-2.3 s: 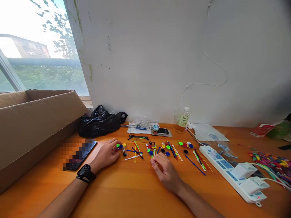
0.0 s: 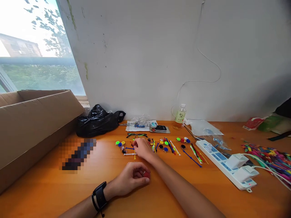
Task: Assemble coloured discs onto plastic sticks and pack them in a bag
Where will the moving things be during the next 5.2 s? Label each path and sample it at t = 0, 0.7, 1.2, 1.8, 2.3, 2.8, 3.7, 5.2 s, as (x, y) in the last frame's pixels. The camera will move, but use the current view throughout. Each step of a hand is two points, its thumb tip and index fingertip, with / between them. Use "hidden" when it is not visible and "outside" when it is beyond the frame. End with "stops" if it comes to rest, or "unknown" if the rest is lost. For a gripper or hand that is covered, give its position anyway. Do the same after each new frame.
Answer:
red disc: (146, 174) (149, 172) (152, 182) (151, 185) (151, 185) (151, 185) (151, 185) (153, 167)
red plastic stick: hidden (148, 149) (156, 158) (157, 159) (150, 166) (148, 163) (151, 164) (146, 172)
left hand: (152, 181)/(151, 178) (155, 178)/(152, 174) (157, 189)/(155, 185) (154, 193)/(154, 182) (146, 167)/(148, 168) (142, 161)/(141, 165) (145, 165)/(143, 171) (143, 172)/(144, 174)
right hand: (135, 147)/(133, 147) (148, 152)/(146, 153) (157, 159)/(157, 162) (155, 163)/(158, 163) (154, 169)/(152, 163) (153, 165)/(153, 166) (155, 163)/(155, 167) (155, 165)/(151, 167)

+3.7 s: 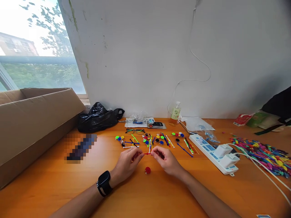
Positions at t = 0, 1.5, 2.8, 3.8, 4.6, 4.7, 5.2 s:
red disc: (148, 170) (149, 155) (149, 160) stops
red plastic stick: (147, 154) (144, 161) (139, 169) stops
left hand: (142, 154)/(141, 160) (140, 161)/(142, 163) (122, 142)/(125, 143) (132, 149)/(136, 142) (138, 151)/(139, 146) (137, 146)/(138, 143) (140, 135)/(137, 135)
right hand: (151, 153)/(151, 157) (151, 154)/(148, 156) (148, 164)/(148, 163) (148, 164)/(145, 162) (148, 165)/(146, 163) stops

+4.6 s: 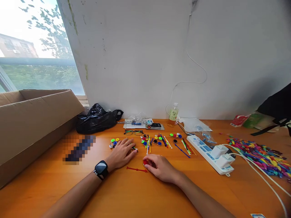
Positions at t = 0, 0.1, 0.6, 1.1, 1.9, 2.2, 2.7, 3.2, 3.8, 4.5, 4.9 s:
red disc: (146, 162) (146, 162) (147, 163) (147, 163) (146, 161) (147, 159) (142, 165) (140, 170) (140, 170) (141, 171) (140, 167)
red plastic stick: (137, 170) (137, 170) (137, 170) (137, 170) (138, 172) (138, 173) (139, 179) (140, 181) (141, 169) (150, 153) (143, 157)
left hand: (136, 151)/(138, 147) (136, 147)/(137, 144) (139, 136)/(136, 136) (137, 137)/(136, 134) (132, 169)/(132, 171) (134, 170)/(133, 174) (133, 175)/(133, 179) (134, 178)/(133, 182) (140, 174)/(134, 177) (139, 168)/(139, 171) (142, 172)/(142, 170)
right hand: (146, 166)/(144, 164) (146, 166)/(144, 165) (147, 167)/(145, 166) (147, 167)/(146, 166) (146, 164)/(144, 162) (146, 162)/(144, 161) (143, 169)/(141, 167) (145, 190)/(148, 185) (144, 171)/(145, 171) (150, 152)/(150, 153) (146, 157)/(147, 159)

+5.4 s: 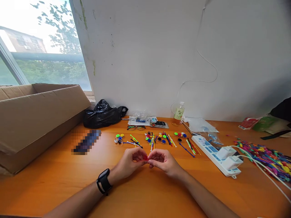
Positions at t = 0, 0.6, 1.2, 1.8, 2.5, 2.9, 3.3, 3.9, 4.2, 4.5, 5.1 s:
left hand: (148, 162)/(147, 160) (150, 163)/(152, 157) (149, 159)/(151, 157) (149, 160)/(151, 159) (147, 160)/(149, 158) (147, 159)/(150, 156) (146, 158)/(150, 154) (147, 160)/(150, 158) (147, 161)/(150, 160) (147, 162)/(150, 161) (148, 161)/(152, 160)

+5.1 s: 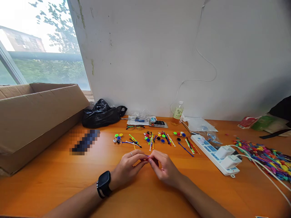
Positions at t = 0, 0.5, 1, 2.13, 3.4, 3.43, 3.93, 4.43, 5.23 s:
red disc: (148, 158) (146, 155) (146, 165) (146, 162) stops
red plastic stick: (146, 157) (145, 156) (144, 166) (146, 162) stops
left hand: (146, 161)/(151, 160) (146, 159)/(147, 156) (148, 176)/(149, 168) (142, 175)/(138, 177) (140, 160)/(131, 164) (141, 160)/(132, 164) (139, 150)/(130, 158) (129, 138)/(128, 143) (114, 143)/(120, 142)
right hand: (150, 161)/(150, 164) (149, 157)/(149, 160) (146, 160)/(149, 162) (151, 153)/(155, 161) (154, 152)/(159, 158) (154, 153)/(161, 159) unknown

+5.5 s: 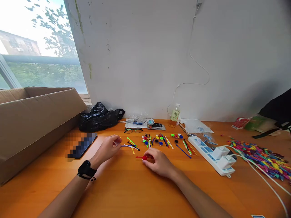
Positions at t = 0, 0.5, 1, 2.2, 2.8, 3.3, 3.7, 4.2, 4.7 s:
white disc: hidden (137, 160) (149, 153) (144, 171) stops
left hand: (120, 144)/(122, 145) (139, 158)/(138, 155) (142, 156)/(142, 156) (129, 148)/(132, 151) (131, 146)/(135, 146) (132, 146)/(134, 146) (123, 146)/(128, 146) (123, 145)/(124, 149) (129, 142)/(128, 146)
right hand: (145, 161)/(145, 160) (142, 164)/(142, 156) (150, 148)/(148, 152) (143, 179)/(143, 172) (142, 174)/(146, 175) (144, 177)/(143, 172) (145, 175)/(143, 173) (146, 175)/(143, 172) (143, 174)/(142, 169)

